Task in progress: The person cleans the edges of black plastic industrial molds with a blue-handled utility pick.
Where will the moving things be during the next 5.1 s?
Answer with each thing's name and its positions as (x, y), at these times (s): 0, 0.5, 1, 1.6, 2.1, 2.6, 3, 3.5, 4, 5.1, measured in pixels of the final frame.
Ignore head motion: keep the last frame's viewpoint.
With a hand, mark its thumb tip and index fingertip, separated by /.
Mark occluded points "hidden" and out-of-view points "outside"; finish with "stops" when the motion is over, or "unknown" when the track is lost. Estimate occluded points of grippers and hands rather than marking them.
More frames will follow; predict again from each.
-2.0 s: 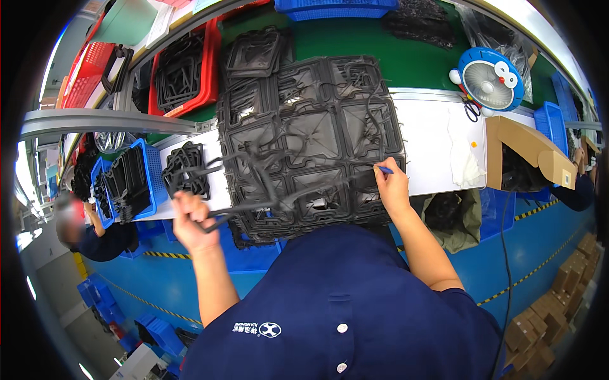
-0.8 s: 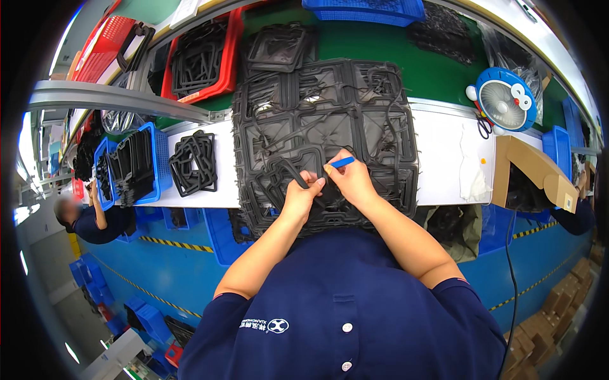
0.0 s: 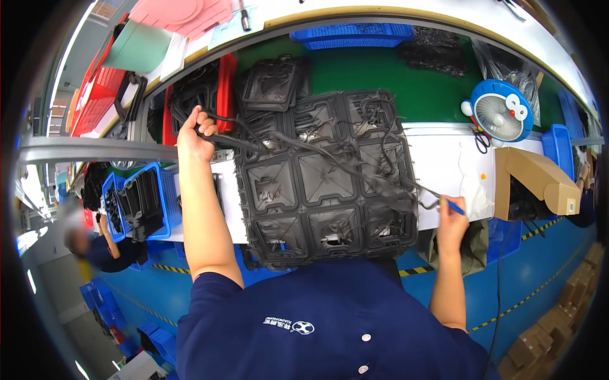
blue-handled utility pick: (455, 207) (444, 217) (457, 204) (553, 239) (432, 181) (447, 211) (440, 220) (435, 217) (433, 216) (387, 218)
bunch of black square molded frames: (214, 123) (275, 79) (269, 84) stops
stack of black square molded frames with webbing: hidden hidden hidden (383, 220) (388, 222) (391, 222) (391, 223) (393, 228) (290, 229) (333, 230)
tangle of black trim strips: (385, 176) (402, 180) (422, 193) (483, 195) (435, 189) stops
left hand: (195, 108)/(198, 107) (290, 82)/(271, 79) (340, 184)/(341, 180) (395, 234)/(393, 228) (409, 237)/(404, 228) (414, 222)/(410, 220) (413, 224)/(410, 222) (405, 222)/(403, 220) (310, 225)/(310, 214) (364, 228)/(361, 226)
right hand: (442, 200)/(443, 202) (428, 211)/(431, 211) (446, 198)/(448, 199) (550, 209)/(552, 213) (421, 184)/(426, 180) (435, 206)/(435, 206) (425, 215)/(426, 217) (428, 215)/(432, 216) (420, 212)/(426, 211) (369, 218)/(374, 219)

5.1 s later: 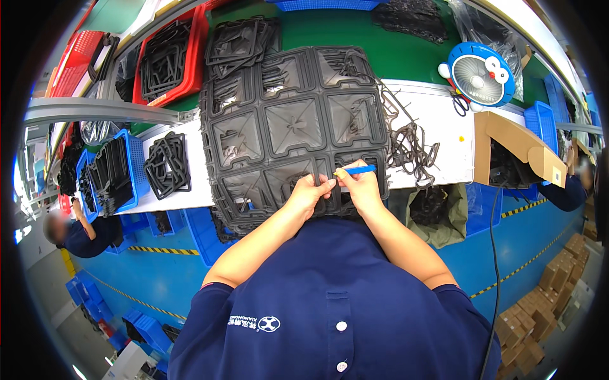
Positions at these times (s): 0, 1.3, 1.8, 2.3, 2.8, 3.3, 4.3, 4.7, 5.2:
blue-handled utility pick: (358, 170) (291, 174) (292, 178) (371, 140) (402, 113) (397, 110) (401, 116) (389, 84) (441, 115)
stack of black square molded frames with webbing: (300, 185) (241, 199) (209, 201) (186, 154) (341, 129) (335, 127) (267, 114) (262, 91) (323, 77)
left hand: (333, 182)/(330, 181) (267, 192)/(270, 193) (197, 204)/(203, 200) (196, 145)/(202, 127) (378, 117)/(378, 121) (374, 118)/(370, 121) (225, 99)/(235, 90) (279, 64)/(287, 67) (360, 70)/(360, 71)
right hand: (338, 170)/(344, 171) (273, 178)/(279, 178) (280, 183)/(288, 182) (345, 140)/(350, 136) (387, 106)/(388, 108) (382, 109)/(386, 111) (393, 115)/(398, 117) (375, 86)/(380, 85) (431, 106)/(436, 110)

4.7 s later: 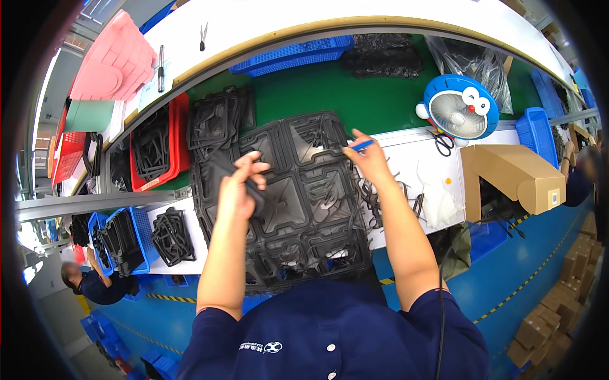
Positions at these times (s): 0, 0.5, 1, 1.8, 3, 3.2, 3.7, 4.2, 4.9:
blue-handled utility pick: (362, 145) (421, 164) (362, 130) (367, 135) (308, 134) (308, 135) (316, 137) (272, 144) (257, 149)
stack of black square molded frames with webbing: (236, 182) (298, 147) (302, 148) (291, 150) (250, 161) (251, 162) (231, 176) (174, 223) (217, 181)
left hand: (244, 158)/(254, 155) (332, 135)/(333, 133) (337, 139)/(334, 138) (306, 139)/(304, 140) (286, 146)/(284, 146) (287, 148)/(286, 148) (240, 168)/(250, 170) (187, 198)/(189, 191) (245, 167)/(245, 168)
right hand: (347, 150)/(353, 147) (409, 157)/(415, 160) (344, 127)/(347, 129) (358, 134)/(365, 137) (289, 136)/(294, 138) (290, 136)/(295, 138) (308, 137)/(315, 136) (254, 151)/(260, 149) (242, 153)/(249, 154)

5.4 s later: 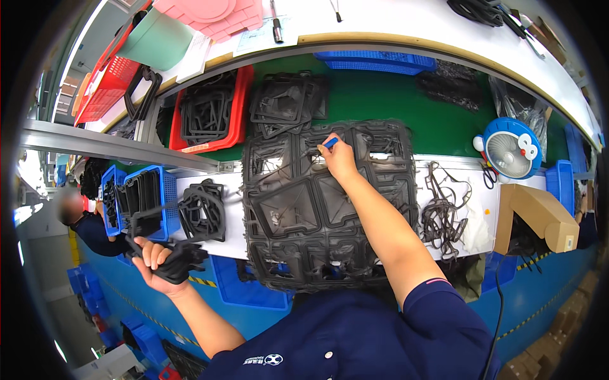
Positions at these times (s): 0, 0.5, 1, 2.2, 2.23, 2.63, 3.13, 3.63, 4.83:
blue-handled utility pick: (329, 143) (401, 155) (399, 183) (432, 191) (434, 191) (403, 190) (400, 189) (401, 194) (383, 238)
stack of black square molded frames with webbing: (171, 259) (169, 258) (324, 201) (220, 216) (213, 217) (317, 211) (341, 202) (341, 206) (342, 232)
left hand: (136, 257)/(138, 238) (165, 245)/(159, 218) (363, 191)/(363, 190) (196, 217)/(206, 204) (197, 218)/(207, 206) (332, 202)/(331, 200) (374, 196)/(372, 194) (378, 201)/(374, 197) (304, 191)/(308, 191)
right hand: (320, 147)/(328, 148) (380, 154)/(384, 154) (382, 178)/(384, 181) (427, 190)/(430, 189) (427, 189)/(431, 188) (386, 188)/(389, 190) (383, 186)/(386, 189) (383, 191)/(388, 194) (360, 243)/(380, 216)

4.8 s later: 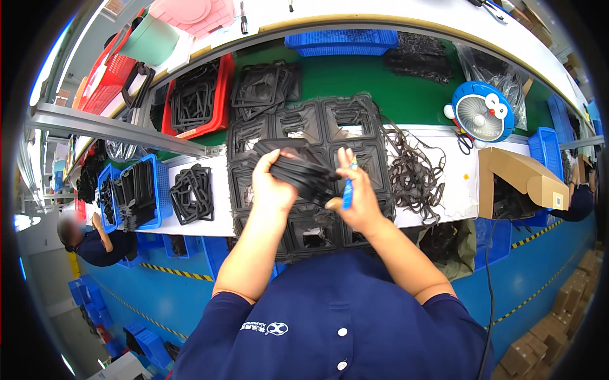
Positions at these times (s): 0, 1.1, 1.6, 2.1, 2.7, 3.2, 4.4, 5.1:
blue-handled utility pick: (348, 190) (405, 125) (423, 181) (417, 192) (411, 204) (449, 260) (412, 231) (401, 229)
stack of black square molded frames with webbing: (300, 173) (335, 80) (313, 87) (326, 84) stops
tangle of black trim strips: (414, 177) (414, 177) (408, 166) (414, 177) (419, 193) (437, 245) stops
left hand: (274, 153)/(278, 154) (315, 75)/(314, 70) (301, 85)/(286, 78) (326, 100)/(315, 83) (344, 141)/(348, 130) (356, 208)/(361, 204) (383, 224)/(383, 222) (382, 226)/(379, 227)
right hand: (328, 197)/(343, 169) (383, 133)/(404, 106) (411, 177)/(428, 174) (400, 162)/(405, 153) (406, 205)/(419, 194) (443, 259)/(453, 251) (399, 224)/(397, 219) (390, 224)/(393, 223)

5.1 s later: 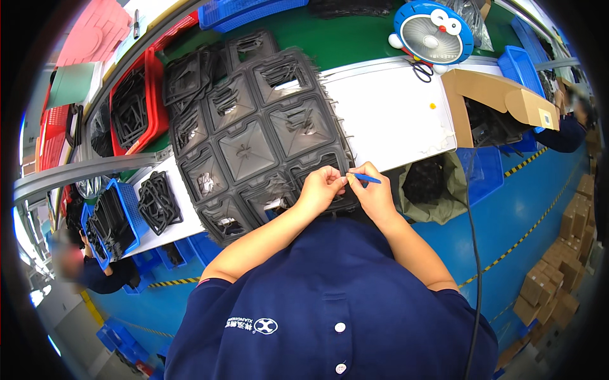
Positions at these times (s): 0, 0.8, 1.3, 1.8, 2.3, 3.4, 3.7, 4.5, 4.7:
blue-handled utility pick: (365, 178) (377, 170) (370, 173) (378, 160) (318, 181) (334, 178) (316, 189) (261, 195) (260, 195)
small bunch of black square molded frames: (322, 178) (321, 182) (322, 186) (124, 256) (268, 206) (192, 263) (173, 264) (228, 228) (221, 228)
left hand: (345, 179)/(343, 181) (347, 177)/(347, 175) (345, 177)/(341, 178) (143, 259)/(143, 239) (294, 197)/(298, 193) (156, 269)/(164, 265) (177, 246)/(181, 238) (244, 218)/(247, 215) (245, 217)/(249, 217)
right hand: (351, 175)/(355, 173) (354, 171)/(358, 171) (359, 169)/(363, 169) (371, 158)/(375, 158) (302, 188)/(307, 189) (325, 179)/(330, 178) (308, 189)/(310, 184) (246, 204)/(251, 203) (244, 205)/(249, 203)

